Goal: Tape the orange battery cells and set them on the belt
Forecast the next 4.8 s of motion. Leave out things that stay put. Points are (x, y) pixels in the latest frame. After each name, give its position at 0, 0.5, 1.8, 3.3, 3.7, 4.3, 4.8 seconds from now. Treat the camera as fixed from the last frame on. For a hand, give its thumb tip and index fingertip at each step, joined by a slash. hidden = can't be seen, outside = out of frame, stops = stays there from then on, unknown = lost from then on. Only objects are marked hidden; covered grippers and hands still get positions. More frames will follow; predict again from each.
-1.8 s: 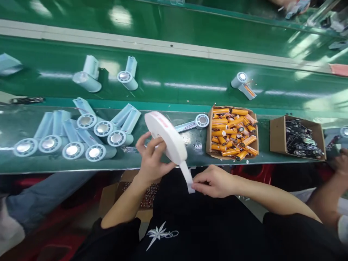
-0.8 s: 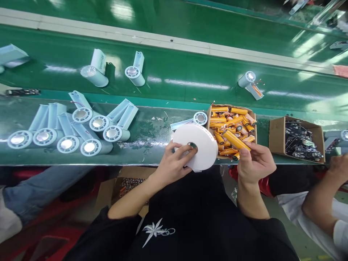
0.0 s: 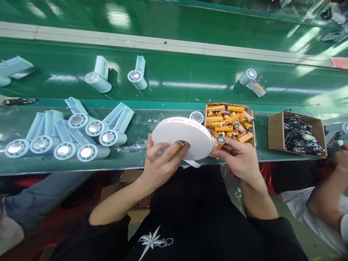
white tape roll: (183, 139) (178, 151) (129, 146) (129, 146) (129, 146) (142, 152) (158, 136)
light blue fan housing: (195, 118) (195, 118) (199, 115) (214, 91) (218, 84) (250, 83) (250, 83)
orange battery cell: (220, 142) (215, 142) (265, 155) (220, 91) (234, 89) (262, 85) (262, 85)
left hand: (178, 154)/(191, 148) (192, 166)/(187, 153) (200, 129)/(190, 124) (215, 84)/(216, 86) (217, 81)/(220, 81) (146, 167)/(150, 151) (166, 158)/(162, 144)
right hand: (210, 152)/(212, 142) (212, 142)/(211, 136) (260, 159)/(271, 151) (217, 96)/(217, 88) (215, 95)/(215, 92) (234, 109)/(229, 103) (216, 164)/(211, 152)

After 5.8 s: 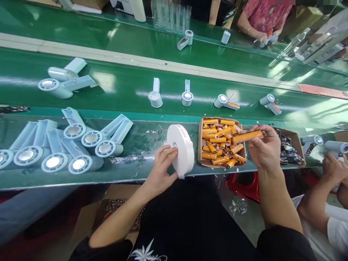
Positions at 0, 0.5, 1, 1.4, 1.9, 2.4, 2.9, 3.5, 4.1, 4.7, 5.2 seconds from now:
white tape roll: (180, 149) (191, 151) (189, 145) (191, 147) (157, 158) (167, 144) (167, 144) (167, 144) (167, 144) (154, 146) (187, 145)
light blue fan housing: (187, 94) (187, 94) (187, 94) (187, 94) (187, 94) (204, 89) (216, 103) (219, 104) (224, 100) (236, 105) (236, 105)
orange battery cell: (247, 136) (226, 154) (230, 151) (233, 149) (304, 135) (253, 143) (265, 108) (233, 100) (236, 103) (241, 109) (241, 109)
left hand: (176, 165)/(180, 152) (176, 162)/(192, 154) (178, 158)/(193, 149) (194, 163)/(194, 150) (158, 177)/(163, 161) (216, 103)/(206, 100) (205, 108)/(209, 108) (215, 102)/(216, 103) (220, 98)/(221, 100) (155, 167)/(155, 150) (182, 166)/(180, 152)
right hand: (247, 141)/(256, 131) (212, 166)/(229, 153) unknown

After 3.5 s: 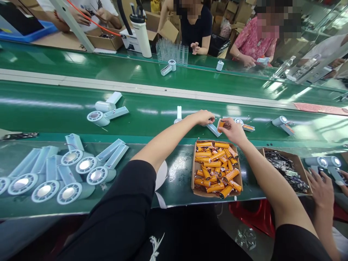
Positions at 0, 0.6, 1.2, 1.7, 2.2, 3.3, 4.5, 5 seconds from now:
white tape roll: (159, 173) (159, 173) (145, 174) (169, 186) (175, 200) (182, 190) (178, 198) (186, 197)
light blue fan housing: (212, 127) (217, 123) (242, 133) stops
orange battery cell: (224, 125) (233, 129) (249, 138) stops
orange battery cell: hidden hidden hidden hidden hidden (222, 179) (217, 177) (231, 182)
left hand: (210, 123)/(211, 124) (214, 120)/(216, 121) (146, 194)/(148, 174) (170, 197)/(168, 182) (180, 207)/(180, 179) (178, 198)/(186, 180) (182, 195)/(188, 184) (192, 196)/(195, 183)
right hand: (219, 129)/(219, 122) (212, 132)/(214, 128) (226, 164)/(223, 163) (169, 237)/(179, 240) (207, 161)/(202, 155) (221, 193)/(229, 193) (211, 184)/(218, 168) (233, 185)/(238, 175)

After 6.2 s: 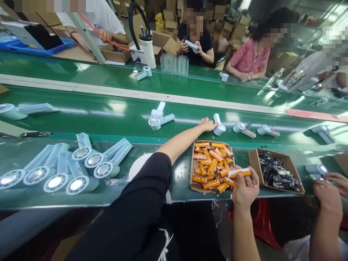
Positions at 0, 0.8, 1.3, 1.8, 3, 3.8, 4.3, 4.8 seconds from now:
white tape roll: (145, 171) (145, 171) (145, 171) (145, 171) (164, 167) (177, 167) (181, 169) (181, 167)
light blue fan housing: (219, 125) (206, 127) (211, 128) (215, 127) (234, 128) stops
orange battery cell: (240, 173) (236, 155) (215, 123) (216, 127) (240, 132) stops
orange battery cell: hidden hidden hidden hidden hidden hidden (211, 169) (205, 174)
left hand: (221, 123)/(216, 124) (201, 128)/(205, 129) (210, 125)/(212, 124) (214, 123)/(215, 122) (162, 183)/(164, 171) (170, 184)/(177, 172) (174, 185)/(183, 173) (173, 182)/(184, 171)
right hand: (239, 172)/(248, 169) (237, 158)/(252, 153) (213, 127)/(214, 121) (215, 131)/(215, 126) (181, 213)/(177, 199) (219, 166)/(210, 165) (208, 174)/(211, 167) (201, 183)/(201, 171)

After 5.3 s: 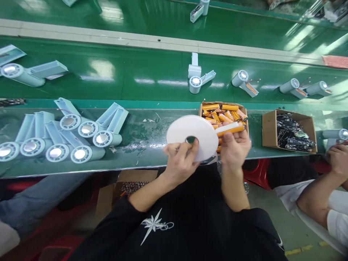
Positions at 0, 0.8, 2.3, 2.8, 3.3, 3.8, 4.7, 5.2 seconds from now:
white tape roll: (192, 138) (159, 135) (159, 135) (159, 135) (161, 129) (148, 125) (191, 136) (194, 141)
light blue fan housing: (200, 82) (211, 79) (193, 80) stops
orange battery cell: (229, 129) (268, 141) (201, 75) stops
orange battery cell: hidden hidden hidden hidden hidden hidden (222, 141) (237, 135)
left hand: (202, 160)/(206, 143) (207, 89)/(207, 85) (177, 112)/(178, 101) (157, 147)/(158, 135) (163, 149)/(161, 135) (162, 140)/(152, 123) (178, 148)/(195, 141) (202, 157)/(202, 144)
right hand: (231, 128)/(231, 118) (268, 142)/(285, 133) unknown

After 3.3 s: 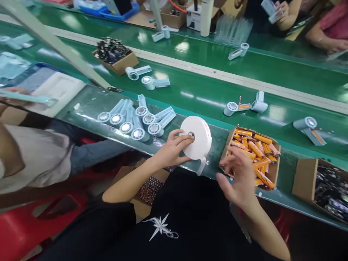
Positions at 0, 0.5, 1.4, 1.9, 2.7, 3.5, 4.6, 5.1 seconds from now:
white tape roll: (195, 138) (188, 131) (218, 153) (221, 158) (190, 140) stops
light blue fan housing: (259, 103) (259, 103) (259, 103) (259, 103) (259, 103) (259, 103) (313, 141) (262, 108)
orange battery cell: hidden hidden (249, 169) (267, 169) (229, 173) (208, 189) hidden hidden
left hand: (191, 155)/(194, 142) (193, 147)/(193, 131) (203, 159)/(222, 159) (223, 177)/(229, 163) (195, 161)/(198, 148) (257, 151)/(253, 154) (303, 138)/(309, 139) (258, 115)/(262, 110)

